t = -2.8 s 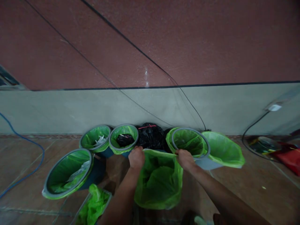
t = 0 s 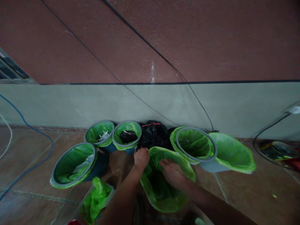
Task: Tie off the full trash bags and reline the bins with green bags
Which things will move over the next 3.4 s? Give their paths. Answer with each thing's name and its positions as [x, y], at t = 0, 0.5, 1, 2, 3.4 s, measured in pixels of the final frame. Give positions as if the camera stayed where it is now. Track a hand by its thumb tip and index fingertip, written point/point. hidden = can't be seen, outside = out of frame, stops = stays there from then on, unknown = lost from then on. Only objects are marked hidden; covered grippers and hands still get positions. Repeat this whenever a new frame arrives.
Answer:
green trash bag: [166, 180] [163, 177] [163, 177] [155, 186] [155, 186]
left hand: [148, 151]/[148, 154] [147, 153]/[146, 155] [146, 155]/[146, 155] [143, 158]/[144, 157] [143, 161]/[142, 162]

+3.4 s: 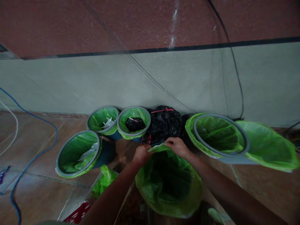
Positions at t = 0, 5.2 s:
green trash bag: [169, 181] [177, 169]
blue plastic bin: [169, 183] [176, 172]
left hand: [153, 152]/[152, 154] [152, 182]/[151, 180]
right hand: [164, 144]/[165, 146] [205, 178]/[202, 183]

